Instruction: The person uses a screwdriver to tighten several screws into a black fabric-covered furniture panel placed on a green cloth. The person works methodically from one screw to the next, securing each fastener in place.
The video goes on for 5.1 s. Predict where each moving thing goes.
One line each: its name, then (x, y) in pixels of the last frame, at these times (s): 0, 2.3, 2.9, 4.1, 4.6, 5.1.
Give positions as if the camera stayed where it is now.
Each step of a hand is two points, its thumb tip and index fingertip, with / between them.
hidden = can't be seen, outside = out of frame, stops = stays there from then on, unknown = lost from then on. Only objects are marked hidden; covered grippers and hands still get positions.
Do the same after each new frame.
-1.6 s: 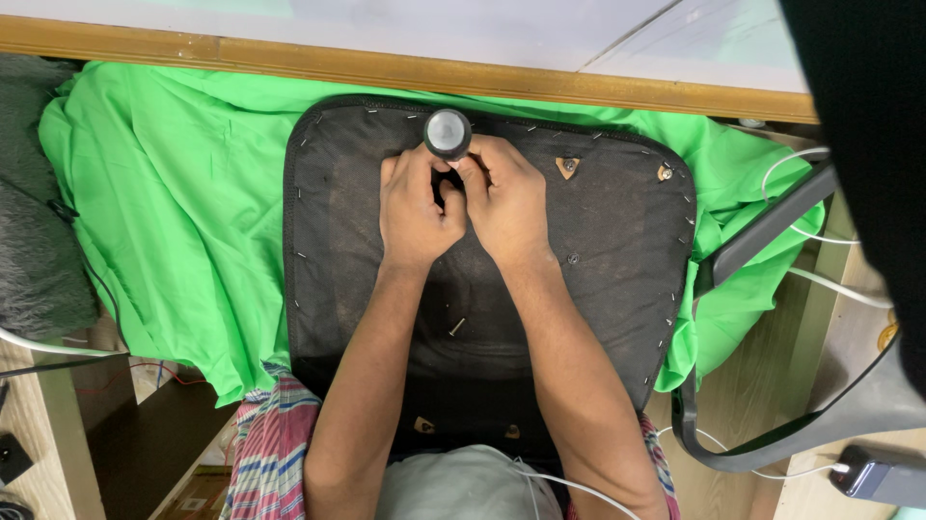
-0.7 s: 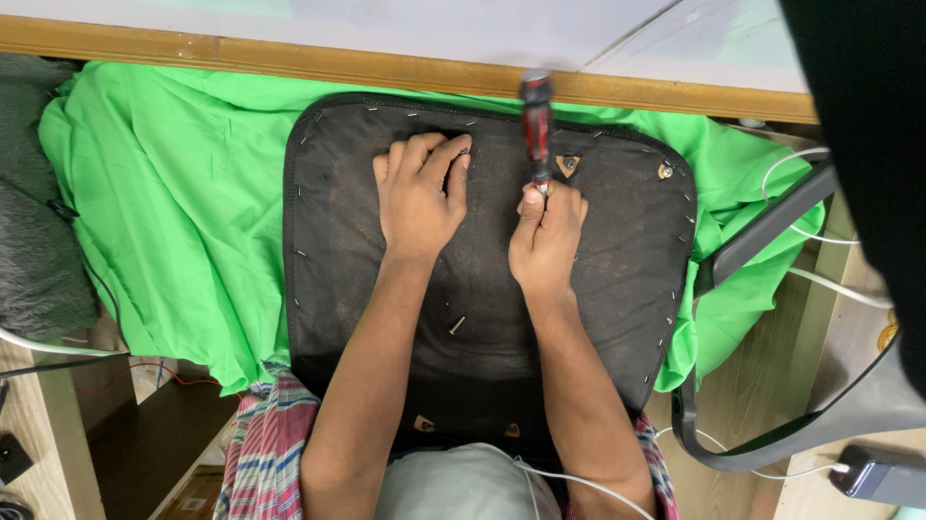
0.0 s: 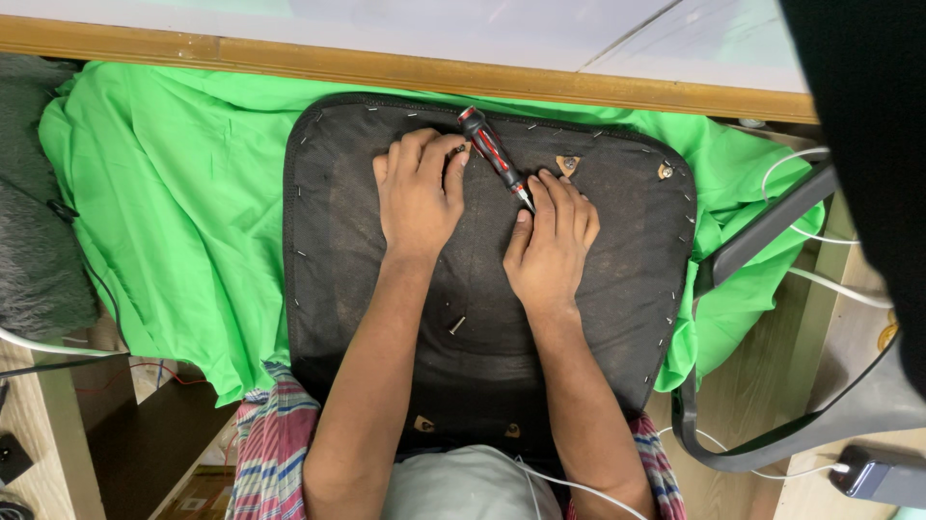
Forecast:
left hand: (462, 153)/(459, 137) (462, 156)/(453, 137) (447, 174)/(466, 145) (459, 165)/(452, 131) (460, 160)/(463, 138) (454, 170)/(451, 130)

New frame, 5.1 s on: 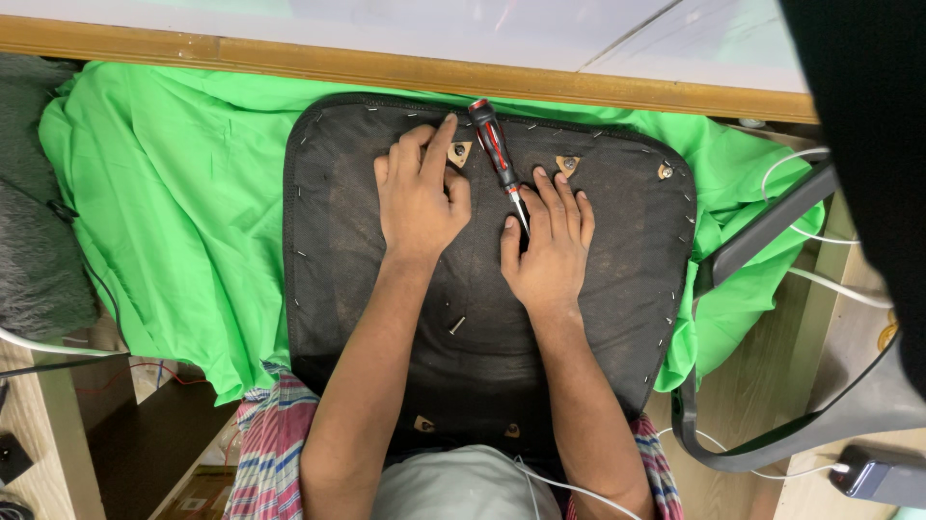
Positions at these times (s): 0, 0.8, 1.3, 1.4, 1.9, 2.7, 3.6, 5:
red and black screwdriver: (506, 170) (506, 170) (506, 170) (506, 170) (507, 171) (670, 257) (644, 286) (636, 270)
left hand: (454, 170)/(450, 129) (453, 167)/(451, 130) (460, 157)/(452, 139) (450, 170)/(461, 144) (446, 176)/(466, 147) (550, 263)/(545, 218) (572, 265)/(569, 251) (567, 265)/(562, 257)
right hand: (514, 220)/(525, 190) (514, 220)/(525, 189) (514, 220)/(524, 189) (513, 220)/(524, 190) (526, 211)/(531, 197) (601, 249)/(599, 239) (587, 262)/(590, 260) (578, 259)/(584, 254)

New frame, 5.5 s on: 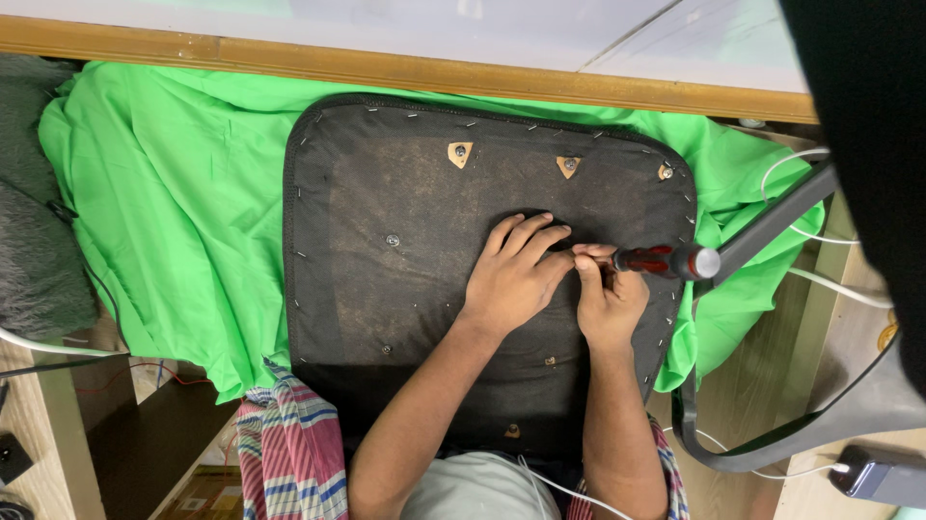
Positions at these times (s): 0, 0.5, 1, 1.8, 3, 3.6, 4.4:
red and black screwdriver: (641, 260) (651, 250) (647, 250) (664, 271) (648, 269) (605, 208) (516, 137)
left hand: (569, 264)/(563, 257) (570, 265)/(565, 256) (560, 264)/(569, 250) (555, 268)/(567, 250) (553, 270)/(565, 251) (463, 182)/(450, 145) (464, 155)/(461, 143)
right hand: (582, 256)/(589, 251) (588, 256)/(596, 246) (584, 254)/(593, 249) (593, 262)/(599, 239) (579, 256)/(592, 254) (533, 207)/(531, 191) (472, 145)/(476, 135)

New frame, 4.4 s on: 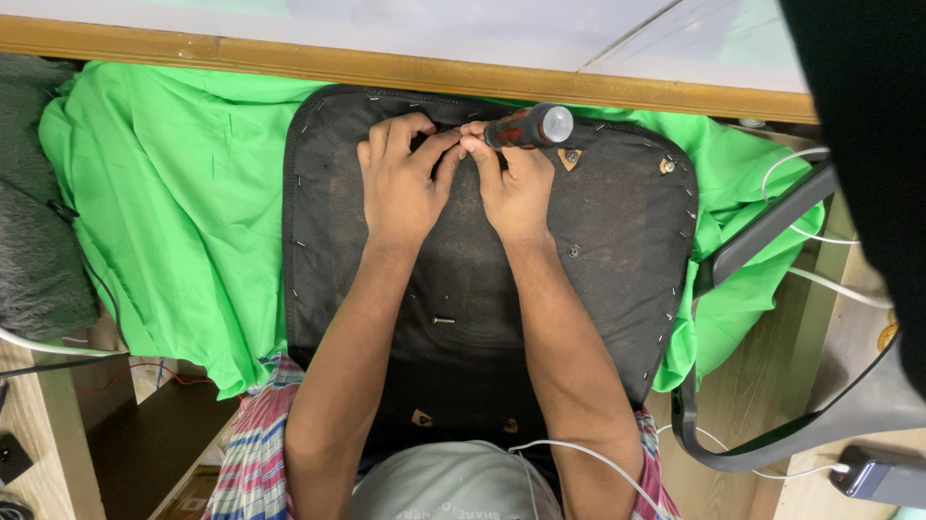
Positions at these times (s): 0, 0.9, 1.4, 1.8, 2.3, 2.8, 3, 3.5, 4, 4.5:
red and black screwdriver: (509, 131) (490, 116) (476, 112) (499, 102) (489, 124) (512, 94) (505, 106) (490, 98) (451, 98) (475, 139)
left hand: (459, 150)/(456, 137) (438, 162)/(451, 138) (437, 162)/(449, 145) (437, 163)/(451, 144) (436, 164)/(449, 146) (436, 165)/(451, 146) (436, 166)/(452, 145) (436, 166)/(449, 147) (439, 166)/(448, 146) (458, 194)/(447, 153)
right hand: (466, 139)/(470, 130) (464, 138)/(462, 125) (456, 136)/(458, 122) (464, 135)/(463, 115) (456, 140)/(453, 119) (462, 127)/(464, 119) (467, 134)/(462, 123) (453, 131)/(469, 134) (451, 132)/(458, 124) (450, 154)/(466, 154)

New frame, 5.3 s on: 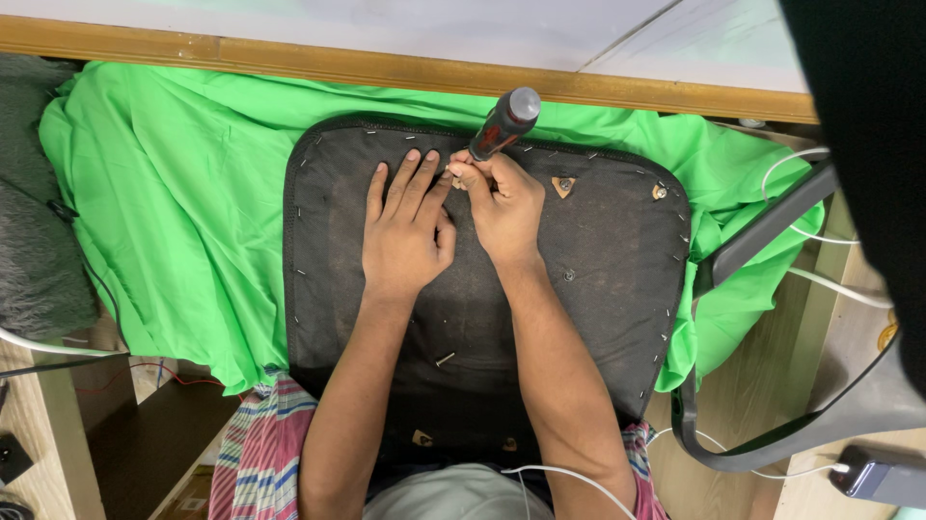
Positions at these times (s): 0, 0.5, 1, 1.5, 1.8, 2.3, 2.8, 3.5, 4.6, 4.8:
red and black screwdriver: (492, 139) (544, 152) (694, 204) (660, 205) (660, 175) (628, 164) (642, 177) (638, 183) (622, 158) (629, 160)
left hand: (437, 211)/(444, 174) (439, 214)/(447, 170) (562, 244)/(548, 179) (562, 244)/(556, 181) stops
right hand: (456, 163)/(459, 160) (472, 172)/(486, 169) (604, 187)/(612, 177) (582, 186)/(592, 180) (580, 177)/(589, 176) (571, 178)/(582, 178) (576, 181)/(582, 172) (577, 183)/(578, 180) (573, 174)/(582, 180) (571, 175)/(581, 177)

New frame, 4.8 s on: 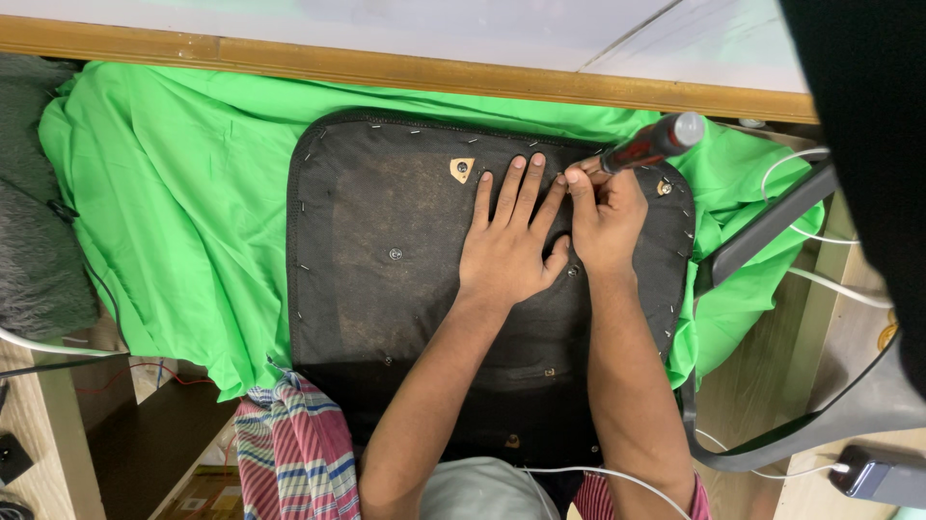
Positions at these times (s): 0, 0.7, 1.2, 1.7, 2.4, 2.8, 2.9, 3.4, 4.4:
red and black screwdriver: (631, 153) (636, 160) (645, 153) (656, 140) (716, 189) (778, 218) (781, 219) (786, 192) (767, 184)
right hand: (573, 168)/(583, 170) (576, 173)/(577, 168) (579, 169)/(582, 165) (583, 167)/(584, 167) (632, 180)/(637, 174) (701, 193)/(703, 194) (707, 190)/(704, 195) (703, 185)/(707, 185) (688, 177)/(701, 195)

